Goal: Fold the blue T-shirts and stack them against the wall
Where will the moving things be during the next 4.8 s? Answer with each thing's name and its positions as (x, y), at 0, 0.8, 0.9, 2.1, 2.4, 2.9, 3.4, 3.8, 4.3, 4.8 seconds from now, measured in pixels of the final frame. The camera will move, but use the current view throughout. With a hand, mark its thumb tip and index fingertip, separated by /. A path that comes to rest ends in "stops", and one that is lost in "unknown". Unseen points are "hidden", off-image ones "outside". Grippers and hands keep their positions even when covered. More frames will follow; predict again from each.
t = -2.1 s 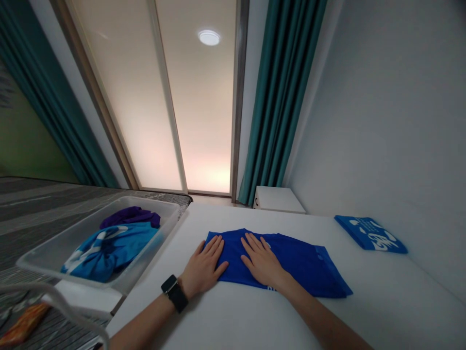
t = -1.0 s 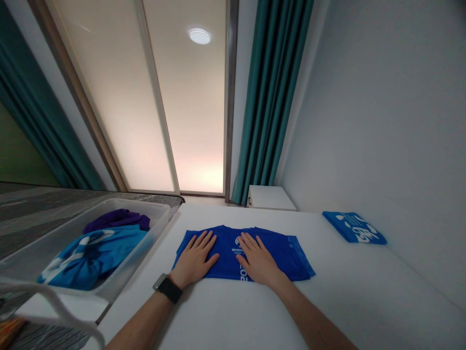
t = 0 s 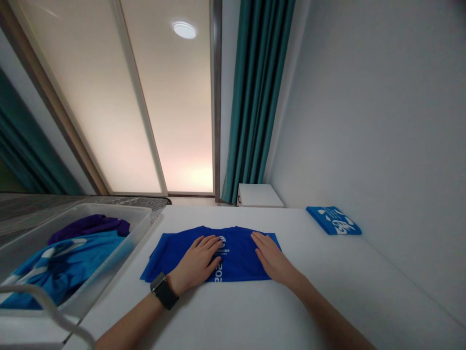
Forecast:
royal blue T-shirt with white logo: (217, 255) (214, 252) (214, 253) (219, 255) (223, 256) (227, 258) stops
left hand: (220, 257)/(225, 243) (260, 232)/(260, 232) (260, 231)/(260, 231) (206, 257)/(212, 237) (201, 254)/(203, 236) (186, 237)/(192, 234) (174, 230)/(178, 230) (191, 238)/(194, 237) (193, 237)/(198, 233) (191, 238)/(195, 235)
right hand: (257, 249)/(249, 236) (279, 258)/(270, 244) (279, 259)/(270, 244) (251, 251)/(247, 239) (249, 253)/(249, 237) (262, 251)/(261, 237) (272, 242)/(267, 231) (272, 240)/(269, 238) (269, 237)/(268, 230) (271, 240)/(262, 237)

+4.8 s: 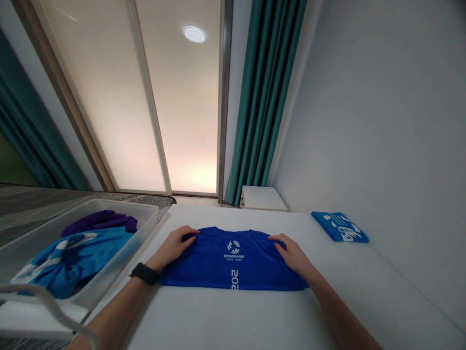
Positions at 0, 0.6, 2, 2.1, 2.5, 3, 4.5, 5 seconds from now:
left hand: (196, 237)/(201, 234) (183, 258)/(185, 259) (197, 266)/(206, 257) (197, 261)/(206, 254) (202, 243)/(199, 247) (203, 234)/(198, 244) (191, 237)/(188, 242) (189, 234)/(184, 242)
right hand: (276, 243)/(267, 240) (288, 263)/(284, 263) (263, 267)/(256, 258) (263, 263)/(257, 258) (261, 251)/(259, 255) (267, 240)/(268, 246) (278, 241)/(276, 245) (278, 238)/(277, 241)

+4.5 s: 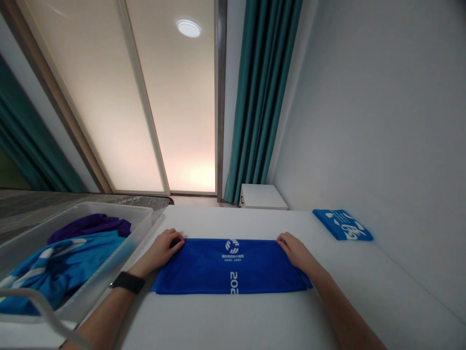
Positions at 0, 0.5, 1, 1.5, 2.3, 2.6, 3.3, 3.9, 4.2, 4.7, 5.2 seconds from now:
left hand: (186, 241)/(184, 245) (185, 238)/(180, 245) (183, 239)/(184, 243) (182, 243)/(186, 243) (206, 241)/(208, 229) (238, 271)/(240, 248) (202, 254)/(203, 237) (200, 261)/(199, 241) (218, 272)/(230, 250) (230, 286)/(240, 262) (218, 289)/(237, 265)
right hand: (279, 241)/(277, 245) (279, 238)/(277, 241) (281, 240)/(276, 242) (283, 240)/(277, 241) (263, 245)/(264, 233) (237, 263)/(239, 243) (266, 255)/(269, 240) (265, 252)/(269, 237) (263, 251)/(269, 236) (257, 249)/(259, 234) (264, 237)/(266, 226)

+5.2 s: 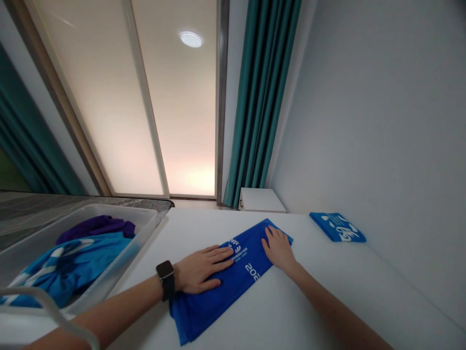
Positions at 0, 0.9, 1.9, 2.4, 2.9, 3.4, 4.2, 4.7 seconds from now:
royal blue T-shirt with white logo: (239, 263) (244, 257) (236, 258) (236, 256) stops
left hand: (220, 286)/(238, 264) (243, 300)/(244, 266) (212, 278)/(224, 263) (211, 274)/(222, 264) (216, 267)/(226, 251) (223, 228)/(225, 220) (226, 221)/(227, 212) (224, 231)/(226, 219)
right hand: (263, 239)/(265, 228) (235, 228)/(242, 219) (226, 254)/(228, 239) (218, 282)/(224, 254) (215, 292)/(221, 261) stops

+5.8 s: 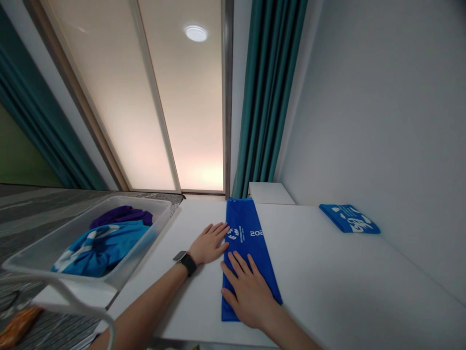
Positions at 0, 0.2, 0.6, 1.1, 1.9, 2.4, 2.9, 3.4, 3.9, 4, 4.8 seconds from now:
royal blue T-shirt with white logo: (245, 244) (244, 244) (245, 247) (246, 251) (244, 251) (245, 252) (245, 250) (245, 251) (243, 263) (244, 257) (242, 248)
left hand: (229, 244)/(232, 228) (229, 243)/(232, 227) (232, 278)/(237, 281) (235, 316)/(233, 304) (225, 306)/(230, 311) (227, 328)/(240, 316) (230, 327)/(242, 304) (236, 301)/(241, 299) (236, 300)/(239, 299) (234, 275)/(235, 277) (226, 233)/(225, 235)
right hand: (222, 290)/(221, 264) (223, 289)/(221, 265) (251, 286)/(243, 280) (272, 304)/(264, 299) (274, 306)/(266, 306) (252, 329)/(249, 316) (253, 302)/(250, 306) (251, 313)/(243, 287) (257, 305)/(255, 312) (253, 281)/(252, 287) (239, 234)/(241, 236)

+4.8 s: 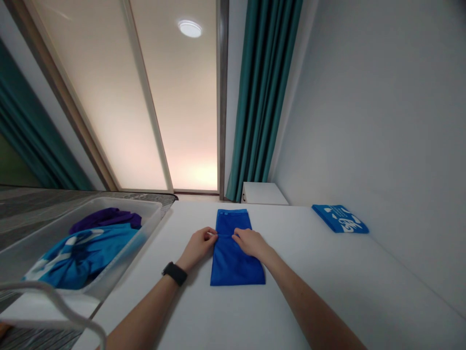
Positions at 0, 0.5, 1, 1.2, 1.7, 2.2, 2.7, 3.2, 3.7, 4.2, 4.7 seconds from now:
left hand: (220, 236)/(219, 237) (213, 233)/(215, 236) (218, 238)/(219, 239) (217, 236)/(218, 240) (216, 235)/(217, 241) (215, 232)/(216, 239) (216, 233)/(217, 235) (215, 235)/(218, 236) (216, 236)/(221, 236) (215, 234)/(220, 231) (228, 262)/(231, 243)
right hand: (234, 236)/(235, 238) (233, 235)/(235, 238) (236, 234)/(237, 236) (246, 232)/(246, 235) (245, 238)/(246, 240) (248, 237)/(246, 238) (221, 259)/(220, 241) (221, 257)/(220, 238) (248, 235)/(249, 239) (251, 233)/(249, 235) (230, 253)/(229, 237)

